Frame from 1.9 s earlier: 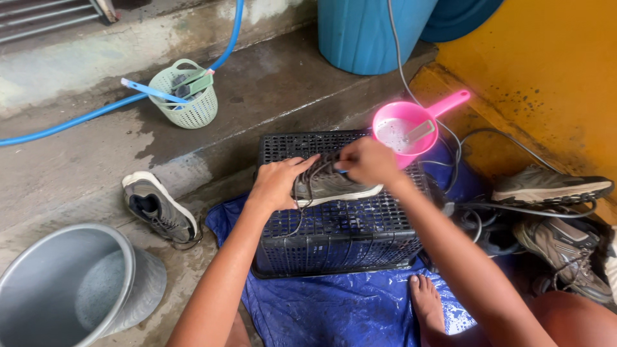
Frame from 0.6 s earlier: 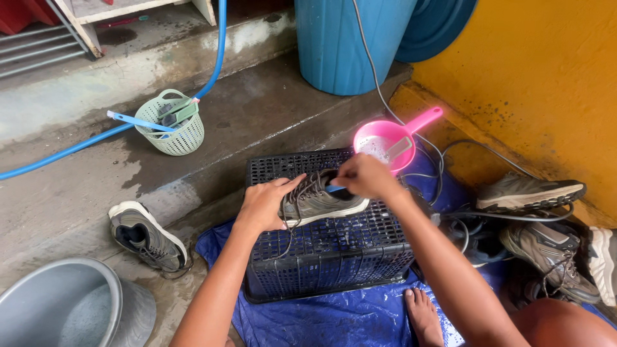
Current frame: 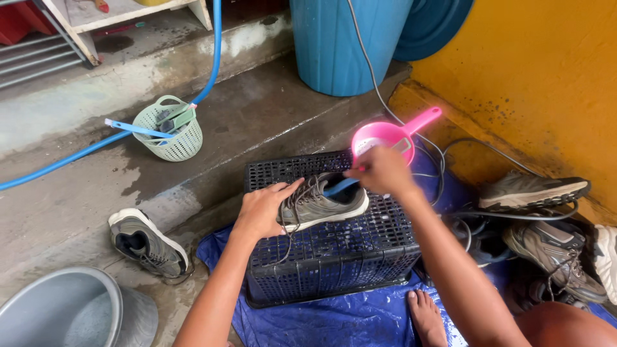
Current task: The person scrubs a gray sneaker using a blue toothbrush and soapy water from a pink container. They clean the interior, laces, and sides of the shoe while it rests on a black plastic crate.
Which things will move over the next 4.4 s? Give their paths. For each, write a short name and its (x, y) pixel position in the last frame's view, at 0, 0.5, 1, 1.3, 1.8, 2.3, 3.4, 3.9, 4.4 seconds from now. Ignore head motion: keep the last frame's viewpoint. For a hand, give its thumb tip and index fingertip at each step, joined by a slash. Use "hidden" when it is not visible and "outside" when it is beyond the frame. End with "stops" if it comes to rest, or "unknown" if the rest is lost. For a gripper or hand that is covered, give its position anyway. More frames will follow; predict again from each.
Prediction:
blue toothbrush: (342, 185) (331, 192) (332, 193) (328, 192) (335, 194) (335, 191) (331, 189) (342, 183) (339, 181)
left hand: (283, 237)/(301, 182) (283, 235)/(301, 181) (283, 235)/(299, 179) (283, 234)/(299, 180) (297, 231)/(299, 176) (300, 228)/(299, 180) (227, 197)/(234, 175) (269, 211)/(265, 191) (273, 212)/(276, 183)
right hand: (349, 174)/(353, 171) (327, 189)/(327, 187) (328, 190)/(332, 192) (324, 189)/(329, 187) (330, 197)/(329, 193) (337, 191)/(332, 188) (337, 190)/(329, 185) (348, 184)/(339, 178) (348, 180)/(341, 174)

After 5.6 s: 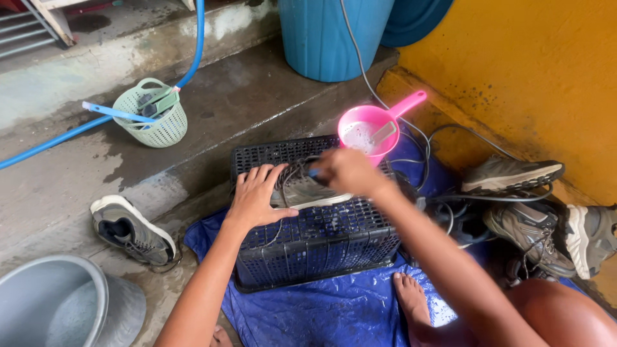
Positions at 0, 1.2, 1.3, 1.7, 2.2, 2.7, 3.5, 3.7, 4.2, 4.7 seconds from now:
left hand: (295, 214)/(286, 166) (293, 212)/(287, 165) (294, 211)/(287, 166) (293, 212)/(287, 167) (294, 213)/(286, 166) (294, 214)/(286, 166) (295, 215)/(286, 165) (296, 215)/(286, 166) (295, 217)/(287, 164) (284, 222)/(279, 169)
right hand: (316, 177)/(308, 170) (318, 182)/(312, 184) (331, 177)/(322, 175) (334, 174)/(328, 171) (339, 166)/(332, 161) (318, 186)/(313, 183) (327, 174)/(328, 181) (323, 184)/(320, 184) (309, 185)/(308, 184) (326, 173)/(321, 177)

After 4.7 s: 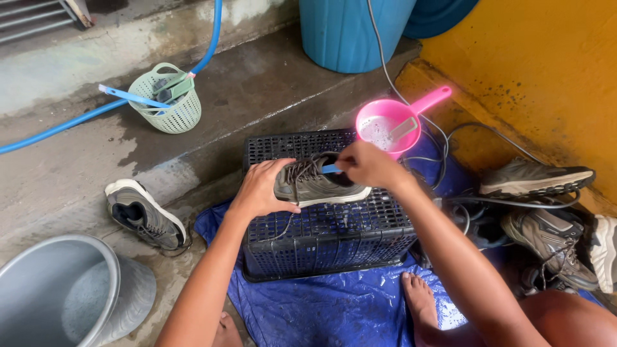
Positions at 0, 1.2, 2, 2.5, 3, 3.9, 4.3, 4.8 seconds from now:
blue toothbrush: (333, 169) (328, 166) (332, 165) (335, 165) (331, 165) (335, 165) (333, 170) (345, 169)
left hand: (296, 215)/(294, 161) (287, 207)/(290, 162) (289, 206)/(292, 161) stops
right hand: (342, 168)/(336, 172) (330, 162)/(330, 168) (325, 178)/(330, 179) (323, 171)/(326, 168) (325, 170)/(336, 165) (331, 171)/(349, 165) (334, 172)/(353, 168) (360, 167)/(386, 158)

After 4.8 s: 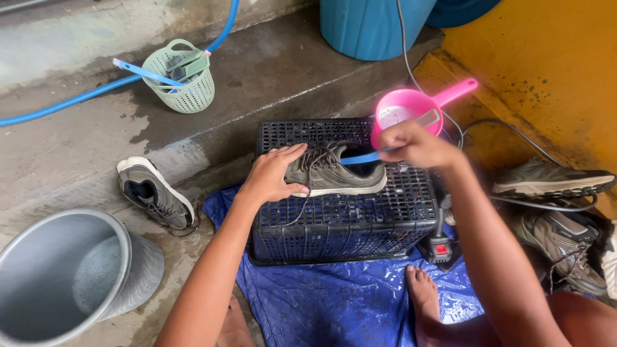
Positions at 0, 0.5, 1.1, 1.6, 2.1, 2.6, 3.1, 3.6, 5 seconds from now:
gray sneaker with white sole: (328, 173) (328, 173) (327, 173) (329, 170) (326, 173) (330, 171) (328, 172) (327, 174) (342, 177)
blue toothbrush: (362, 158) (365, 162) (362, 157) (364, 159) (366, 159) (368, 159) (360, 152) hidden (331, 143)
left hand: (305, 193)/(306, 146) (307, 191)/(307, 143) (307, 192)/(306, 145) (311, 193)/(306, 144) (319, 198)/(308, 145) (315, 199)/(308, 152) (317, 200)/(305, 153) (318, 202)/(305, 153) (330, 171)/(314, 111)
right hand: (378, 157)/(406, 149) (380, 162)/(407, 147) (371, 158)/(360, 152) (373, 155)/(372, 152) (343, 169)/(346, 168) (384, 147)/(377, 147) (378, 146)/(376, 141) (342, 166)/(342, 164) (350, 163)/(349, 152)

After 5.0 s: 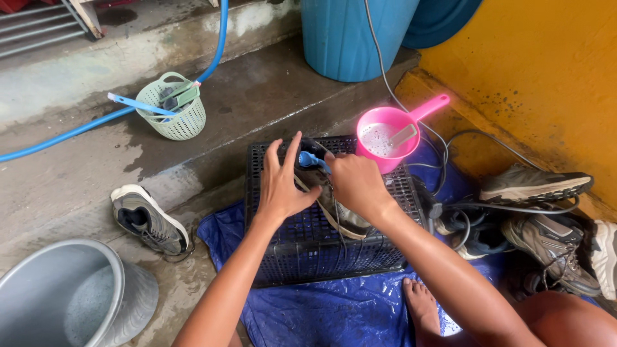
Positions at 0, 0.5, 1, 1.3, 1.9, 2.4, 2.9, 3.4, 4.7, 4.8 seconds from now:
left hand: (316, 189)/(297, 132) (347, 203)/(289, 133) (345, 203)/(290, 133) (346, 206)/(301, 135) (344, 203)/(290, 137) (346, 206)/(294, 137) (337, 208)/(298, 136) stops
right hand: (335, 179)/(334, 169) (332, 159)/(336, 165) (334, 170)/(336, 175) (333, 168)/(335, 174) (333, 172)/(334, 177) (334, 154)/(335, 161) (337, 173)/(338, 179) (331, 175)/(333, 179) (330, 175)/(331, 177) (326, 158)/(331, 163)

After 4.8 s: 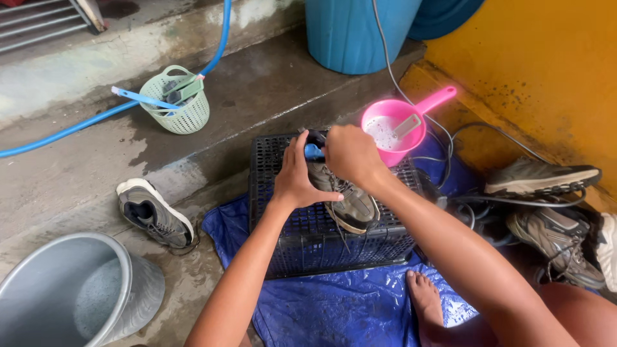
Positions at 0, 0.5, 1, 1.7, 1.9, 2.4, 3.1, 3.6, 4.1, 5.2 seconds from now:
gray sneaker with white sole: (336, 186) (337, 184) (333, 186) (307, 145) (273, 151) (293, 171) stops
blue toothbrush: (316, 152) (317, 158) (314, 149) (333, 130) (323, 144) (328, 179) (332, 161) (328, 182) (331, 172) (331, 165)
left hand: (342, 201)/(304, 131) (345, 199)/(302, 130) (342, 198)/(303, 130) (316, 175)/(294, 110) (272, 179)/(297, 123) (284, 195)/(313, 151) (285, 199)/(315, 144) (308, 197)/(315, 144) (304, 196)/(314, 145) (297, 197)/(312, 143)
right hand: (332, 152)/(336, 158) (332, 161)/(337, 167) (334, 160)/(336, 160) (356, 127)/(351, 130) (342, 141)/(339, 142) (334, 184)/(329, 180) (345, 169)/(343, 176) (338, 189)/(334, 191) (342, 178)/(343, 178) (353, 189)/(342, 169)

